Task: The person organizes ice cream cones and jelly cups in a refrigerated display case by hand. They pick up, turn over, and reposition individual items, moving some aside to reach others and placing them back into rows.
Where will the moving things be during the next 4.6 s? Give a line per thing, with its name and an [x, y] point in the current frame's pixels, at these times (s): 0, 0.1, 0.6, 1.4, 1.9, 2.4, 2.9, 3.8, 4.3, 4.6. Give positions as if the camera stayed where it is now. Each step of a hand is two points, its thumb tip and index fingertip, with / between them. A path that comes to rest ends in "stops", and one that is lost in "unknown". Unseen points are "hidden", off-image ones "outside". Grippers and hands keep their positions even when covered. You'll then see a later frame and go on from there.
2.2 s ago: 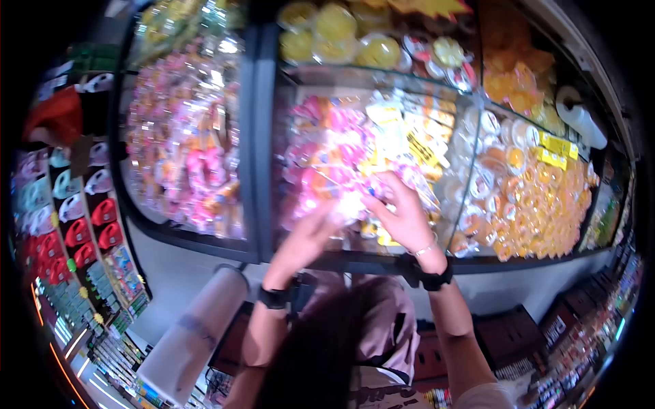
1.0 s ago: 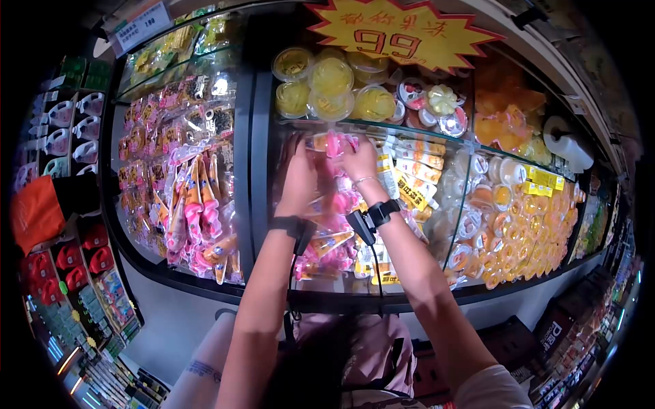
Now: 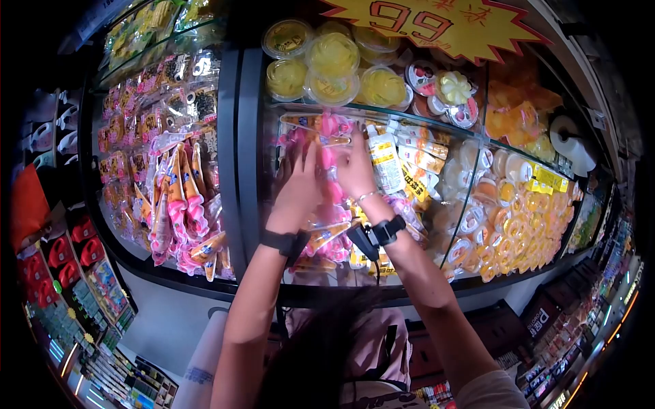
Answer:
left hand: [316, 178]/[312, 144] [313, 184]/[315, 152] [317, 186]/[308, 160] [327, 188]/[311, 158] [333, 188]/[324, 163] [315, 175]/[302, 146] [308, 174]/[308, 146] [334, 195]/[314, 168] [329, 178]/[315, 145] [330, 183]/[312, 154]
right hand: [339, 154]/[349, 127] [344, 170]/[344, 140] [328, 184]/[332, 156] [330, 166]/[313, 144] [324, 165]/[310, 151] [343, 173]/[326, 150] [343, 168]/[333, 147] [349, 154]/[345, 143] [338, 151]/[339, 137] [325, 138]/[316, 125]

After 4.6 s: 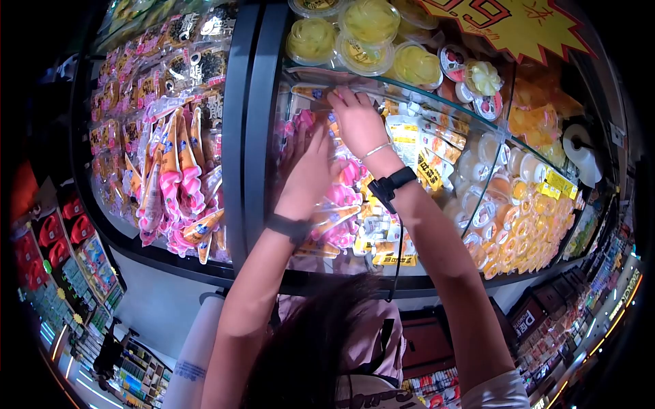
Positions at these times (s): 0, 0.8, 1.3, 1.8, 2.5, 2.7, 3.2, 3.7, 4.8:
pink ice cream cone packet: hidden hidden hidden hidden [331, 222] [331, 226] [350, 285] [344, 289] [363, 262]
left hand: [343, 162]/[326, 129] [346, 157]/[333, 121] [339, 140]/[325, 104] [347, 145]/[318, 101] [320, 234]/[310, 204] [315, 240]/[306, 217] [344, 287]/[348, 268] [329, 298]/[297, 291] [342, 276]/[314, 254]
right hand: [341, 113]/[333, 98] [343, 117]/[338, 102] [340, 117]/[334, 102] [345, 123]/[334, 99] [348, 219]/[346, 201] [343, 229]/[340, 214] [361, 296]/[363, 269] [368, 293]/[369, 285] [377, 278]/[381, 274]

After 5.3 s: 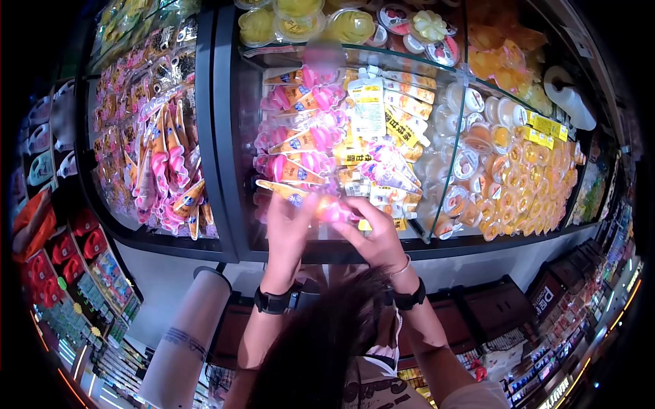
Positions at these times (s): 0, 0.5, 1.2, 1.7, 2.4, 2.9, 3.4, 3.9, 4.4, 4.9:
pink ice cream cone packet: [309, 200] [321, 189] [320, 167] [329, 171] [307, 114] stops
left hand: [314, 193]/[305, 182] [329, 202]/[318, 182] [325, 186]/[317, 145] [336, 187]/[325, 166] [285, 133]/[295, 109] [300, 146]/[294, 119] [288, 149]/[288, 140] [287, 155]/[287, 146] [286, 142]/[287, 132] [318, 167]/[301, 132]
right hand: [337, 224]/[342, 202] [354, 198]/[363, 182] [330, 178]/[333, 141] [333, 186]/[331, 159] [318, 115]/[314, 104] [317, 113]/[315, 93] [323, 141]/[319, 126] [327, 168]/[326, 138] [323, 149]/[318, 122] [326, 146]/[323, 126]

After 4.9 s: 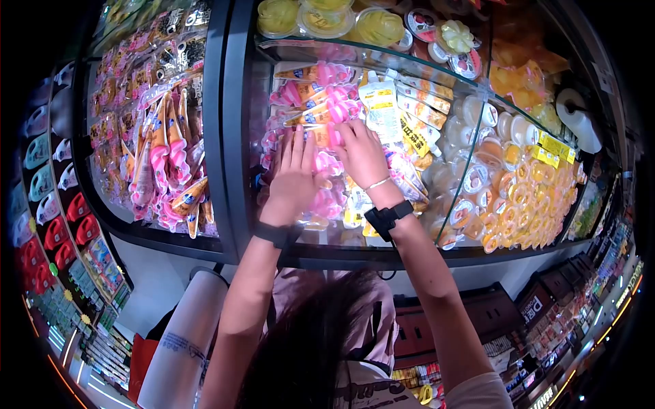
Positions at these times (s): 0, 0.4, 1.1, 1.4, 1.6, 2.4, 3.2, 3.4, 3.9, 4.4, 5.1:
pink ice cream cone packet: [188, 197] [188, 197] [188, 197] [188, 197] [188, 197] [307, 247] [350, 257] [354, 274] [343, 258] [362, 242] [333, 166]
left hand: [327, 170]/[312, 132] [319, 173]/[307, 132] [308, 206]/[286, 157] [305, 204]/[286, 158] [217, 210]/[203, 178] [283, 265]/[280, 256] [357, 271]/[315, 243] [354, 285]/[365, 270] [344, 266]/[326, 240] [365, 254]/[366, 232] [312, 163]/[306, 152]
right hand: [337, 149]/[336, 128] [335, 168]/[342, 156] [317, 193]/[317, 145] [310, 202]/[308, 154] [320, 214]/[319, 175] [334, 253]/[340, 234] [372, 280]/[374, 273] [373, 290]/[378, 283] [363, 273]/[362, 262] [385, 255]/[389, 239] [358, 172]/[357, 156]

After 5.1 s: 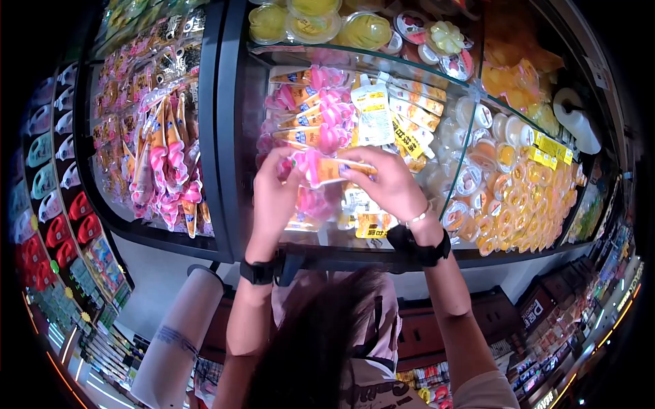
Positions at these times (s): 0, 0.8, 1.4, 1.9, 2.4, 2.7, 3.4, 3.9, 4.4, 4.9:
pink ice cream cone packet: [323, 168] [297, 102] stops
pink ice cream cone packet: [158, 144] [158, 144] [158, 144] [157, 143] [158, 146] [146, 162] [335, 242] [307, 214] [299, 208] [302, 137]
left hand: [303, 164]/[297, 154] [294, 129]/[283, 98] [309, 133]/[284, 99] [185, 161]/[161, 144] [171, 147]/[159, 159] [146, 177]/[142, 193] [263, 255]/[291, 188] [310, 217]/[301, 193] [304, 194]/[306, 184] [295, 135]/[293, 125]
right hand: [346, 173]/[345, 158] [312, 101]/[310, 87] [317, 118]/[313, 99] [323, 177]/[315, 161] [312, 195]/[303, 180] [318, 212]/[306, 191] [331, 253]/[330, 250] [323, 240]/[326, 231] [319, 236]/[321, 208] [335, 162]/[338, 156]

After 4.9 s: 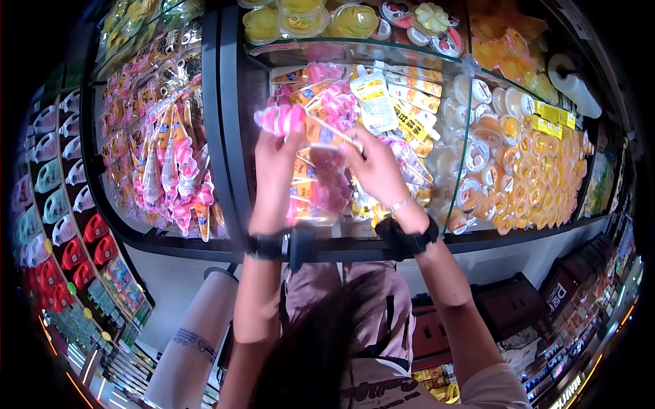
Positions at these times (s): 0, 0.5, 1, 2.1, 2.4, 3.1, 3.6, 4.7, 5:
pink ice cream cone packet: [306, 127] [296, 72] [304, 72] [294, 74] stops
pink ice cream cone packet: [181, 138] [181, 138] [181, 138] [181, 138] [181, 138] [181, 138] [182, 146] [323, 193] [327, 191]
left hand: [299, 124]/[296, 117] [292, 70]/[292, 66] [296, 74]/[292, 69] [300, 85]/[283, 64] [301, 86]/[281, 67] [291, 94]/[275, 70] [191, 168]/[168, 161] [317, 196]/[320, 190] [294, 186]/[301, 179]
right hand: [341, 148]/[343, 142] [322, 70]/[325, 66] [322, 78]/[321, 67] [315, 77]/[314, 69] [318, 78]/[314, 69] [335, 97]/[324, 76] [348, 146]/[335, 132] [332, 216]/[333, 182] [344, 211]/[357, 166]

